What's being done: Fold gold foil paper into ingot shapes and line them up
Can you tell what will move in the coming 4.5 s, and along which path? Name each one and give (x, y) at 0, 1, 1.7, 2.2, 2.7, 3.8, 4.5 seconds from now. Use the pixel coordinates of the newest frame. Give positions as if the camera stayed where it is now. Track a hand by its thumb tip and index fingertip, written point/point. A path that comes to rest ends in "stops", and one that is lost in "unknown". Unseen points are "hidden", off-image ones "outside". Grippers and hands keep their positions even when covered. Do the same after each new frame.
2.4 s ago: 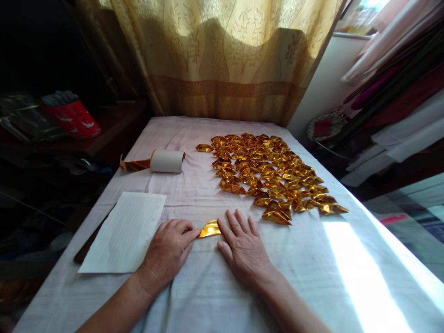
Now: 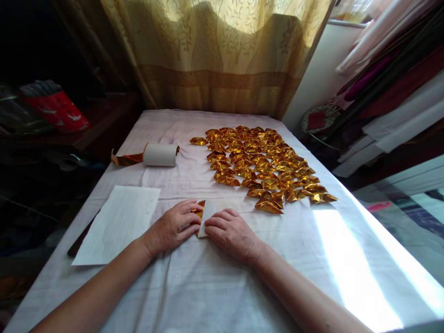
gold foil paper piece: (205, 218) (201, 217) (203, 217) (205, 217) (199, 217) (198, 214) (195, 218)
left hand: (198, 225)/(200, 227) (199, 232)/(200, 232) (200, 234)/(198, 234) (191, 229)/(196, 234) (191, 231)/(198, 230) (196, 239)/(206, 231) (186, 231)/(192, 226)
right hand: (208, 232)/(205, 233) (203, 228)/(206, 228) (214, 215)/(207, 217) (226, 218)/(212, 211) (209, 227)/(205, 226) (211, 216)/(209, 216) (202, 230)/(195, 225)

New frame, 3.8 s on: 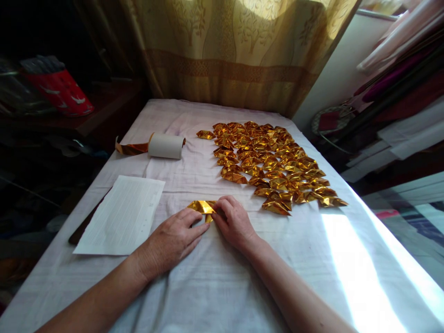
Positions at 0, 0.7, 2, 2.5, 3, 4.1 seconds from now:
left hand: (200, 235)/(210, 227) (190, 226)/(197, 222) (189, 215)/(189, 215) (187, 209)/(191, 203) (187, 210)/(195, 204) (175, 226)/(188, 219)
right hand: (215, 213)/(213, 212) (206, 226)/(199, 221) (210, 214)/(207, 215) (212, 205)/(211, 202) (194, 221)/(193, 198) (205, 224)/(203, 205)

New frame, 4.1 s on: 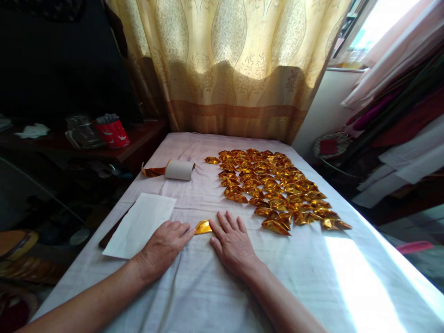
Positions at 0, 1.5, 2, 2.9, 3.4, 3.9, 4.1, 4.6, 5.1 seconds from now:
gold foil paper piece: (204, 228) (211, 228) (214, 222) (214, 221) (211, 168) stops
white paper sheet: (140, 225) (140, 225) (140, 225) (140, 225) (140, 225) (140, 225) (140, 225) (143, 214) (141, 222)
left hand: (183, 239)/(195, 233) (200, 223)/(197, 228) (201, 222)/(199, 225) (202, 223)/(200, 227) (203, 165)/(199, 169) (200, 166)/(197, 165) (173, 187)/(172, 181) (163, 188)/(165, 190) (139, 231)/(127, 210)
right hand: (210, 238)/(209, 222) (222, 229)/(218, 226) (227, 224)/(224, 220) (225, 224)/(222, 226) stops

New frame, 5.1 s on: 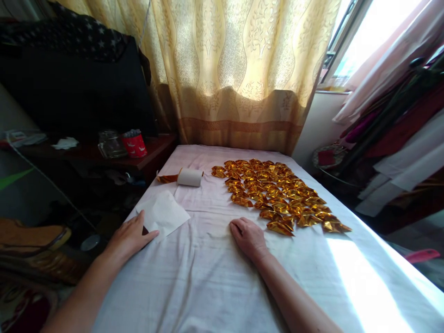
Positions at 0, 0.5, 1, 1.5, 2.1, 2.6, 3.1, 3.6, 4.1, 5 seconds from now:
white paper sheet: (163, 213) (163, 213) (179, 203) (165, 217) stops
black smartphone: (144, 230) (151, 224) (135, 218) (188, 222) (195, 225) (196, 229) (199, 231) stops
left hand: (155, 232)/(144, 213) (161, 227)/(144, 209) (136, 217)/(137, 209) (175, 206)/(196, 200) (186, 208)/(208, 210) (189, 210)/(213, 213) (189, 211)/(213, 213) (194, 212)/(216, 212) (191, 212)/(214, 216) (190, 211)/(214, 213)
right hand: (234, 225)/(231, 229) (233, 226)/(231, 229) (233, 226)/(231, 228) (235, 229)/(231, 231) (220, 247)/(214, 234) (209, 237)/(206, 221) (214, 243)/(209, 228) (200, 249)/(197, 233) (211, 245)/(204, 233) (227, 236)/(218, 227)

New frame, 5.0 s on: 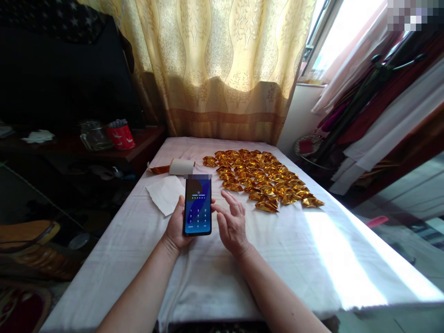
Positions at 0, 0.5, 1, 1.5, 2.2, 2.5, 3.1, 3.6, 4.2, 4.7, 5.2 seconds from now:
white paper sheet: (165, 194) (165, 194) (165, 194) (165, 194) (165, 194) (165, 194) (165, 194) (165, 194) (165, 194) (168, 189) (156, 190)
black smartphone: (198, 204) (198, 205) (197, 205) (197, 205) (197, 205) (196, 205) (197, 204) (191, 205) (141, 201) (137, 207) (135, 226)
left hand: (184, 196)/(207, 197) (184, 195)/(206, 195) (184, 195)/(206, 194) (184, 194)/(205, 194) (184, 195)/(206, 195) (185, 195)/(208, 196) (183, 194)/(206, 196) (178, 194)/(196, 191) (145, 203)/(134, 198) (145, 210)/(132, 205) (120, 201)/(123, 200)
right hand: (220, 213)/(211, 206) (230, 205)/(221, 201) (230, 205)/(221, 201) (230, 205)/(221, 202) (219, 211)/(214, 201) (209, 214)/(204, 205) (219, 213)/(212, 204) (229, 204)/(223, 200) (192, 211)/(189, 199) (184, 202)/(188, 203) (165, 212)/(168, 216)

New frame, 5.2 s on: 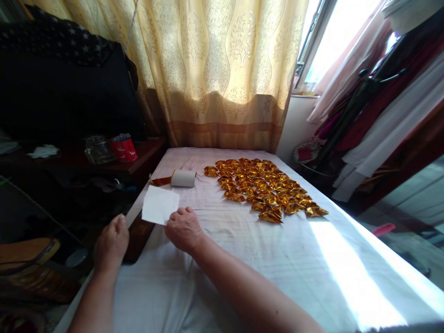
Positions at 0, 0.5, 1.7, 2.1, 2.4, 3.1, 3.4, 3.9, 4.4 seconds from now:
white paper sheet: (160, 205) (157, 221) (152, 221) stops
gold foil paper piece: hidden hidden (184, 178) (194, 180) (211, 205) (217, 220) stops
left hand: (123, 216)/(125, 214) (139, 215)/(143, 211) (181, 176)/(181, 175) (192, 180)/(191, 181) (209, 201)/(209, 203) (213, 237)/(215, 220) (212, 228)/(212, 232) (211, 219)/(213, 213) (210, 218)/(210, 217)
right hand: (167, 226)/(170, 229) (168, 232)/(177, 229) (227, 213)/(225, 219) (231, 211)/(226, 203) (231, 211)/(224, 198) (227, 228)/(219, 222) (231, 229)/(228, 232) (229, 220)/(227, 214) (228, 219)/(226, 214)

